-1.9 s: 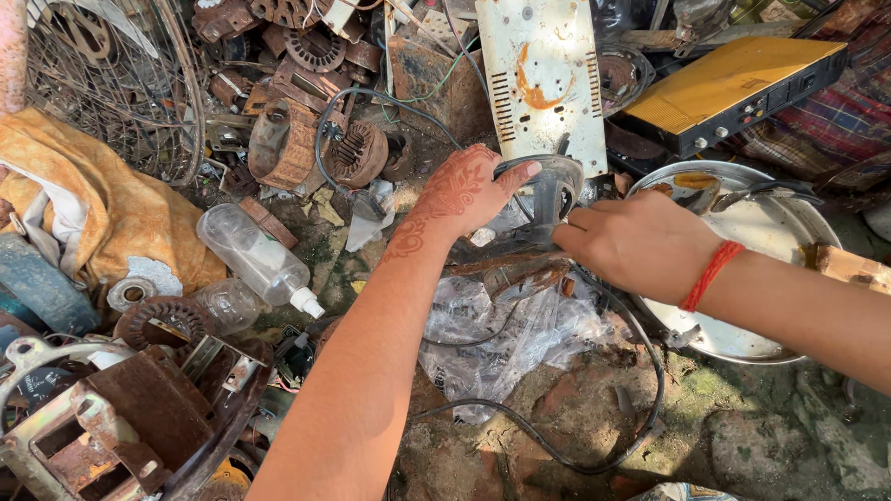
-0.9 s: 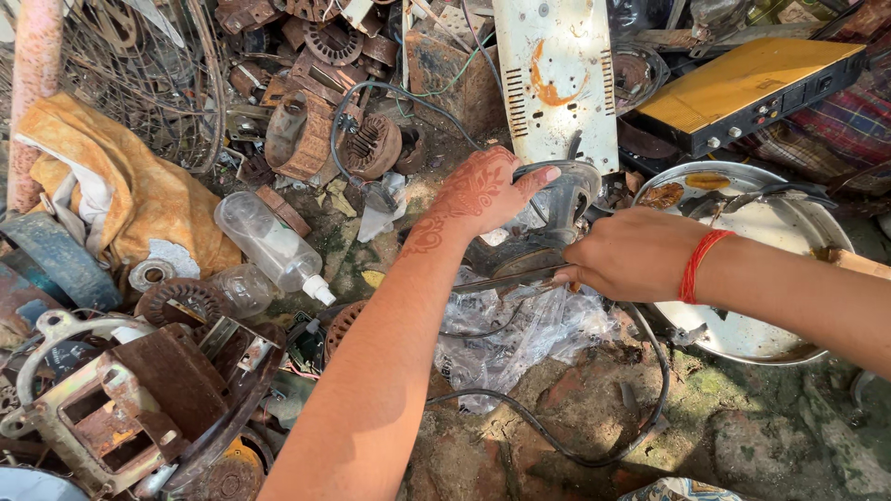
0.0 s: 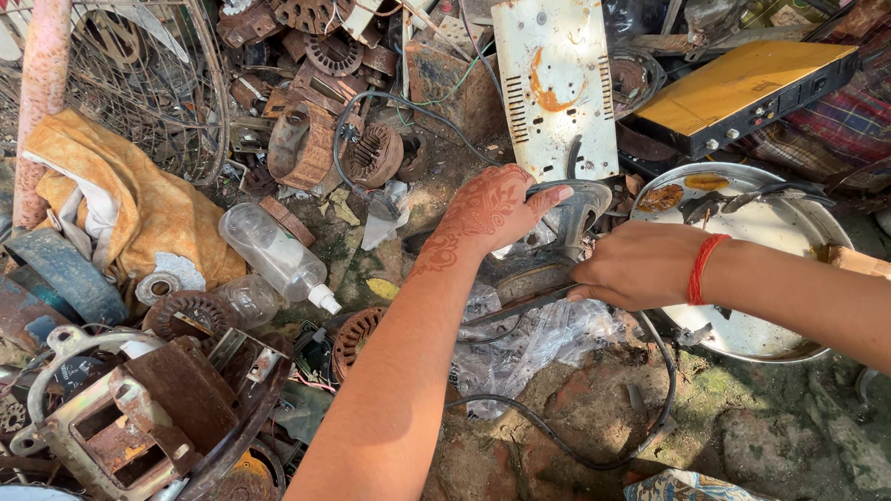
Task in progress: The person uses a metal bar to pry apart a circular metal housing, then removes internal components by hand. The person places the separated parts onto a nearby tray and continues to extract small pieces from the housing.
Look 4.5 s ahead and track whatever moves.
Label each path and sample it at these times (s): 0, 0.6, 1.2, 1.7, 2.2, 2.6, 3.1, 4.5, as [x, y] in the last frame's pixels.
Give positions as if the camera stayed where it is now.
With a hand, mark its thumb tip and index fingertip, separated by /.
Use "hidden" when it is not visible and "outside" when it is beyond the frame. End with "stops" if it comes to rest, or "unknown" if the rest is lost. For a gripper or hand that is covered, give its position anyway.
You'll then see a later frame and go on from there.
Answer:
rusty flat metal bar: [554, 296] [564, 252] [564, 287] [555, 318] [577, 339] [559, 331] [554, 297] [544, 289]
left hand: [567, 187]/[529, 186] [559, 173]/[529, 169] [565, 183]/[523, 188] [548, 173]/[509, 179] [552, 175]/[507, 185] [553, 173]/[502, 187] [550, 171]/[502, 179] [554, 169]/[510, 179]
right hand: [571, 305]/[598, 294] [607, 264]/[607, 243] [620, 285]/[610, 265] [586, 316]/[582, 285] [609, 352]/[615, 310] [589, 331]/[598, 334] [588, 310]/[602, 331] [541, 303]/[579, 301]

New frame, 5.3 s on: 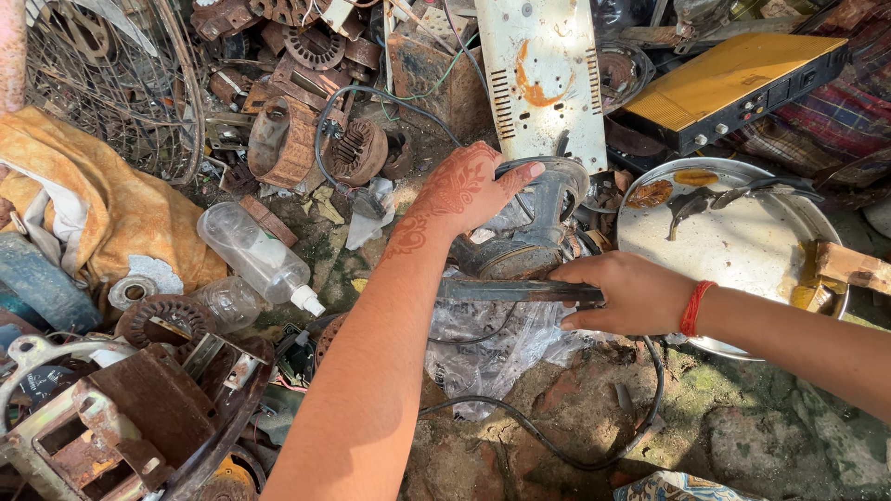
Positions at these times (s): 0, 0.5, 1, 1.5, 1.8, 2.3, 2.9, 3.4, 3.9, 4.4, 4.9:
rusty flat metal bar: [536, 291] [544, 285] [542, 281] [501, 292] [495, 292] [502, 289] [492, 291] [494, 290] [493, 287] [501, 285] [517, 283]
left hand: [542, 169]/[498, 178] [541, 166]/[496, 172] [540, 166]/[494, 175] [542, 167]/[499, 171] [543, 166]/[508, 165] [541, 165]/[511, 165] [542, 165]/[511, 164] [542, 163]/[508, 165] stops
right hand: [563, 326]/[551, 285] [594, 300]/[576, 279] [558, 308]/[576, 265] [508, 311]/[510, 280] [517, 298]/[510, 280] [537, 292]/[506, 274] [543, 296]/[499, 291] [508, 317]/[507, 292] [520, 340]/[524, 321] [552, 308]/[516, 274] [553, 309]/[554, 288]

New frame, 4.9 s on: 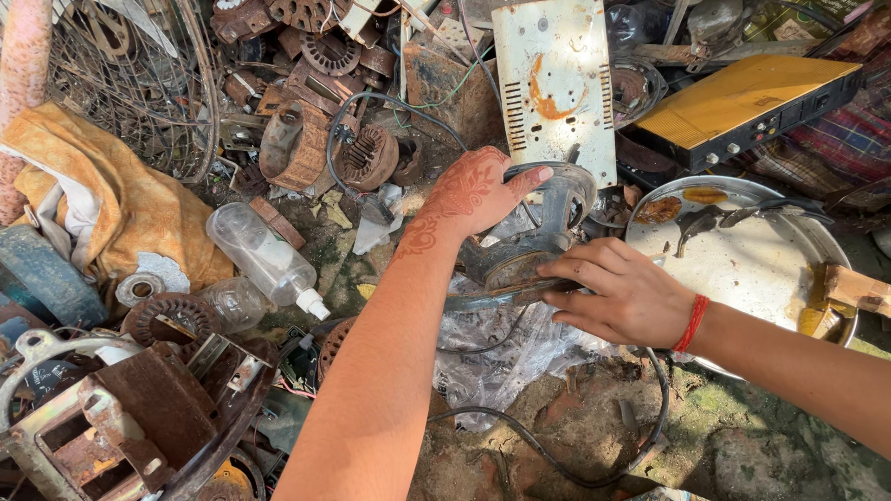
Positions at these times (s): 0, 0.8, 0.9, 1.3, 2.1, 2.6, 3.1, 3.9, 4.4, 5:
rusty flat metal bar: [522, 294] [500, 296] [493, 298] [477, 301] [479, 302] [514, 296] [541, 292] [567, 291] [567, 282] [576, 330]
left hand: [552, 172]/[512, 171] [551, 173]/[508, 174] [550, 174]/[508, 175] [551, 175]/[509, 175] [547, 174]/[514, 170] [549, 175]/[514, 171] [551, 172]/[511, 175] [549, 179]/[505, 183] [551, 188]/[502, 197] [543, 183]/[495, 178]
right hand: [557, 321]/[559, 300] [525, 326]/[503, 291] [502, 328]/[486, 286] [485, 326]/[482, 298] [500, 315]/[493, 296] [544, 311]/[546, 254] [584, 312]/[608, 309] [599, 313]/[613, 257] [602, 291]/[607, 247] [623, 332]/[633, 288]

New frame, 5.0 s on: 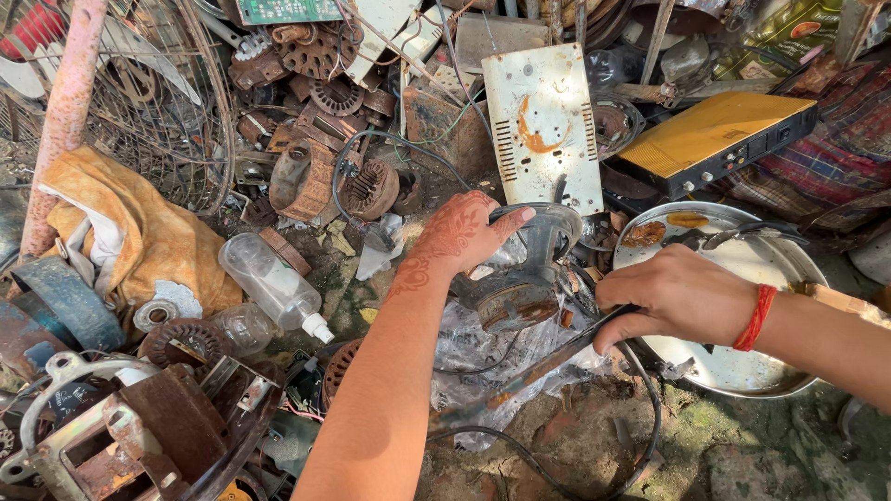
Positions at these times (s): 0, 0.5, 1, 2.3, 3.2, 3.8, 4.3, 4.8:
rusty flat metal bar: [564, 351] [593, 267] [596, 257] [714, 197] [590, 257] [568, 266] [565, 294] [527, 426]
left hand: [531, 215]/[489, 209] [523, 212]/[480, 228] [504, 215]/[463, 219] [505, 212]/[469, 203] [521, 216]/[482, 208] [543, 223]/[507, 210] [542, 221]/[502, 207] [531, 206]/[498, 202]
right hand: [606, 352]/[615, 311] [663, 267]/[635, 240] [649, 262]/[624, 239] [765, 212]/[744, 198] [661, 245]/[617, 230] [598, 273]/[595, 275] [603, 297]/[631, 296] [560, 392]/[565, 384]

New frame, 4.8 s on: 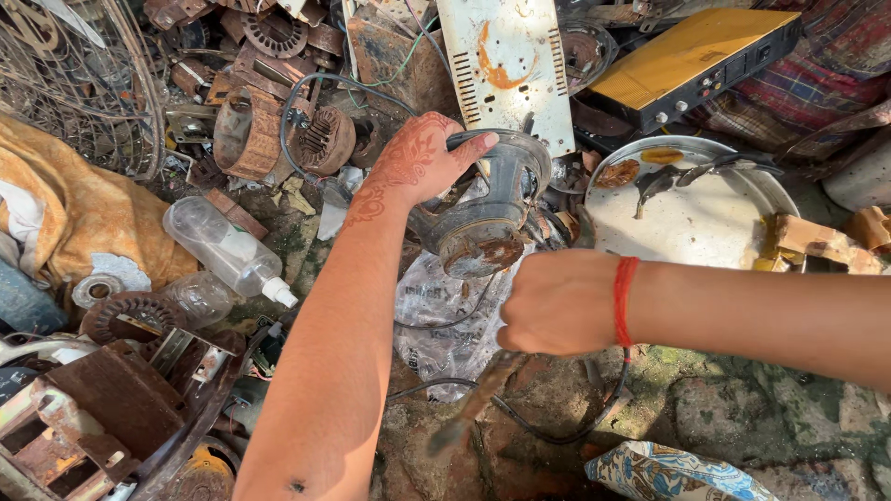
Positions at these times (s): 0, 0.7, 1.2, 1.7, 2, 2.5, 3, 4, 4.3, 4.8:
rusty flat metal bar: [501, 373] [635, 195] [626, 136] [471, 89] [476, 75] [403, 123] [426, 43] [417, 101] [411, 110] [393, 114]
circular metal speaker housing: [482, 203] [473, 213] [439, 202] [429, 211] [438, 204] [468, 219] [469, 217] [417, 225] stops
left hand: [500, 141]/[466, 140] [468, 148]/[430, 143] [403, 148]/[379, 160] [383, 164]/[368, 204] [370, 160]/[361, 186] [412, 219]/[387, 226] [421, 169]/[411, 191] [367, 161]/[381, 198] [355, 168]/[370, 207] [379, 159]/[360, 179]
right hand: [535, 336]/[539, 328] [653, 211]/[669, 171] [628, 147]/[638, 133] [488, 138]/[491, 156] [480, 117]/[486, 140] [421, 160]/[459, 141] [441, 93]/[461, 106] [427, 144]/[439, 151] [413, 147]/[434, 153] [402, 149]/[429, 158]

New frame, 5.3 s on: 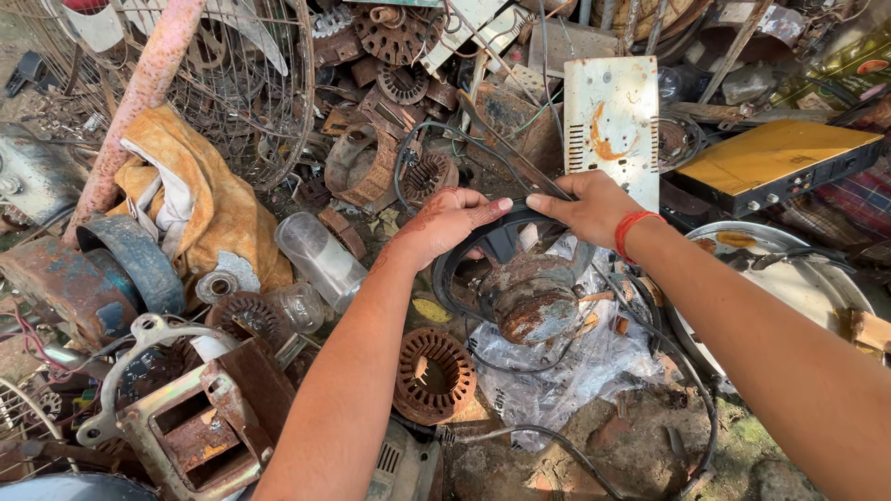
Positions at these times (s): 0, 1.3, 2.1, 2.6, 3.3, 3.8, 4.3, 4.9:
rusty flat metal bar: [522, 161] [528, 167] [582, 159] [580, 155] [568, 171] [561, 176] [564, 172] [585, 168]
circular metal speaker housing: [515, 274] [520, 279] [591, 275] [602, 266] [589, 275] [592, 274] [589, 270] [607, 276]
left hand: [508, 204]/[492, 226] [551, 197]/[525, 201] [559, 196]/[531, 206] [629, 280]/[573, 259] [603, 266]/[567, 272] [673, 355]/[632, 330] [683, 336]/[655, 327] [577, 243]/[562, 185]
right hand: [531, 204]/[545, 211] [539, 208]/[544, 217] [586, 210]/[623, 205] [584, 200]/[631, 200] [572, 207]/[618, 204] [567, 212]/[613, 202] [570, 209]/[617, 201] [591, 208]/[631, 206]

